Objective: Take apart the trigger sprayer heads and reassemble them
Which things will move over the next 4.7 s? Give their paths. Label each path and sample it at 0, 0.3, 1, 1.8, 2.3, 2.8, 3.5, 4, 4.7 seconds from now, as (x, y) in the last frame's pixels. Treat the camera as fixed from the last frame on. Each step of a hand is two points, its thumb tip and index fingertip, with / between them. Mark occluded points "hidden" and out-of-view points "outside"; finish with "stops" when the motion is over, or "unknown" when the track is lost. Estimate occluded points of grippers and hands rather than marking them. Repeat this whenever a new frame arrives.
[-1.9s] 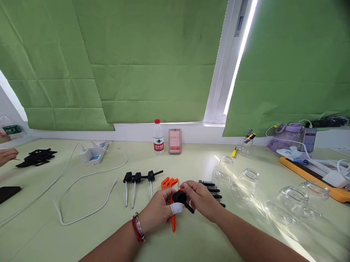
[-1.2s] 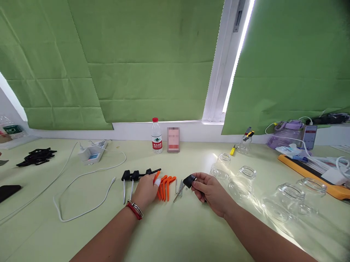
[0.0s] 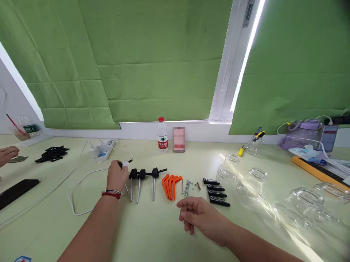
black sprayer head with metal tube: (120, 165) (131, 170) (133, 174) stops
left hand: (126, 163)/(121, 161) (132, 171)/(130, 171) (133, 178)/(132, 175) outside/(219, 228) outside/(216, 222) outside/(215, 221) outside/(214, 219) outside/(213, 219) unknown
right hand: (182, 215)/(178, 209) (181, 225)/(177, 220) (186, 223)/(178, 215) unknown

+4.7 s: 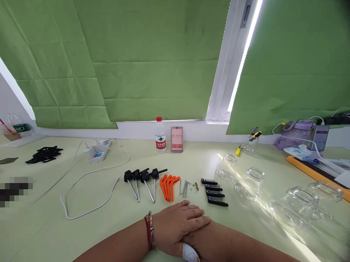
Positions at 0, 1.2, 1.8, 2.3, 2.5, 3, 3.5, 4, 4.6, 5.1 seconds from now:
black sprayer head with metal tube: (128, 176) (128, 176) (127, 177) (120, 181) stops
black sprayer head with metal tube: (155, 174) (155, 174) (155, 174) (156, 176) (156, 174) (158, 171) (171, 190) (171, 199) (171, 203) (172, 205)
right hand: outside/(166, 237) (190, 249)/(184, 238) (202, 187)/(198, 192) (199, 188)/(198, 193) (200, 188)/(198, 194) (197, 188)/(196, 193) (198, 187)/(197, 192) (203, 188)/(201, 191) (206, 203)/(206, 202) (204, 202)/(204, 203)

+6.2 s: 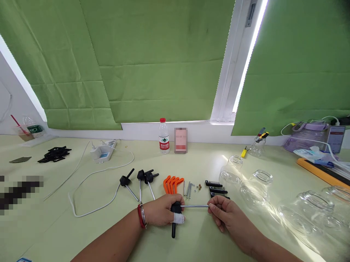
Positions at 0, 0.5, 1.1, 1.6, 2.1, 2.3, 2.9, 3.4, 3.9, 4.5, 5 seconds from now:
right hand: (208, 202)/(210, 209) (208, 201)/(212, 215) (208, 201)/(210, 219) (209, 199)/(210, 217) (208, 203)/(210, 216) (209, 199)/(210, 215) (209, 200)/(209, 210) (209, 202)/(210, 213) (207, 202)/(209, 215) stops

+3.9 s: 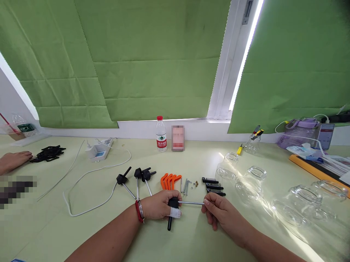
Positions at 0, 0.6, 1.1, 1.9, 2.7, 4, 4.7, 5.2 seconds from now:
black sprayer head with metal tube: (146, 175) (146, 175) (146, 175) (146, 175) (146, 175) (149, 173) (151, 178) (165, 188)
black sprayer head with metal tube: (173, 203) (174, 203) (174, 203) (174, 203) (173, 201) (189, 164) (192, 165) (193, 164)
left hand: (182, 216)/(181, 207) (183, 217)/(181, 208) (182, 217)/(181, 208) (183, 217)/(181, 208) (184, 213)/(181, 205) (148, 175)/(149, 170) (152, 181)/(152, 175) (178, 197)/(168, 182)
right hand: (204, 198)/(205, 211) (203, 200)/(205, 214) (203, 199)/(205, 214) (203, 199)/(205, 214) (205, 196)/(207, 213) (196, 167)/(195, 169) (198, 171)/(197, 171) (186, 202)/(185, 213)

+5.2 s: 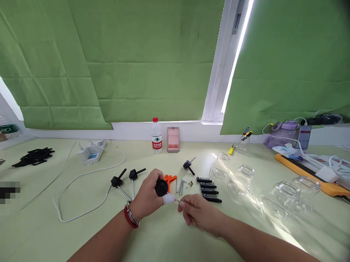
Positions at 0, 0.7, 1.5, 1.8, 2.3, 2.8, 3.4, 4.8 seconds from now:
black sprayer head with metal tube: (161, 188) (164, 208) (165, 203) (167, 202) (169, 201) stops
left hand: (173, 197)/(164, 182) (173, 223)/(176, 210) (174, 213)/(176, 207) (177, 212)/(179, 205) (178, 212)/(181, 203) (180, 213)/(182, 205) stops
right hand: (182, 202)/(181, 213) (193, 188)/(190, 191) (199, 202)/(201, 203) (199, 202)/(200, 202) (198, 202)/(197, 201) (199, 202)/(199, 204) (199, 197)/(204, 212) (199, 194)/(201, 209)

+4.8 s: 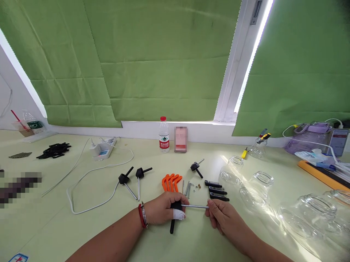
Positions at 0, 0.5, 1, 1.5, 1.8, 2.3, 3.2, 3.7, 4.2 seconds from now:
black sprayer head with metal tube: (139, 173) (139, 173) (139, 173) (139, 173) (139, 173) (139, 173) (150, 175) (151, 177) (155, 178)
black sprayer head with metal tube: (177, 206) (176, 204) (176, 204) (173, 199) (174, 195) (184, 172) (194, 167) (188, 163) (188, 163)
left hand: (188, 219)/(191, 209) (187, 216)/(189, 207) (187, 217)/(190, 209) (183, 208)/(186, 200) (183, 199)/(183, 190) (172, 184)/(170, 170) (149, 179)/(150, 172) (154, 180)/(152, 174) (161, 180)/(157, 178)
right hand: (208, 199)/(209, 216) (206, 201)/(208, 213) (206, 202)/(209, 213) (205, 203)/(209, 212) (185, 224)/(187, 223) (194, 184)/(196, 192) (207, 174)/(211, 176) (207, 176)/(208, 178) (202, 187)/(201, 188)

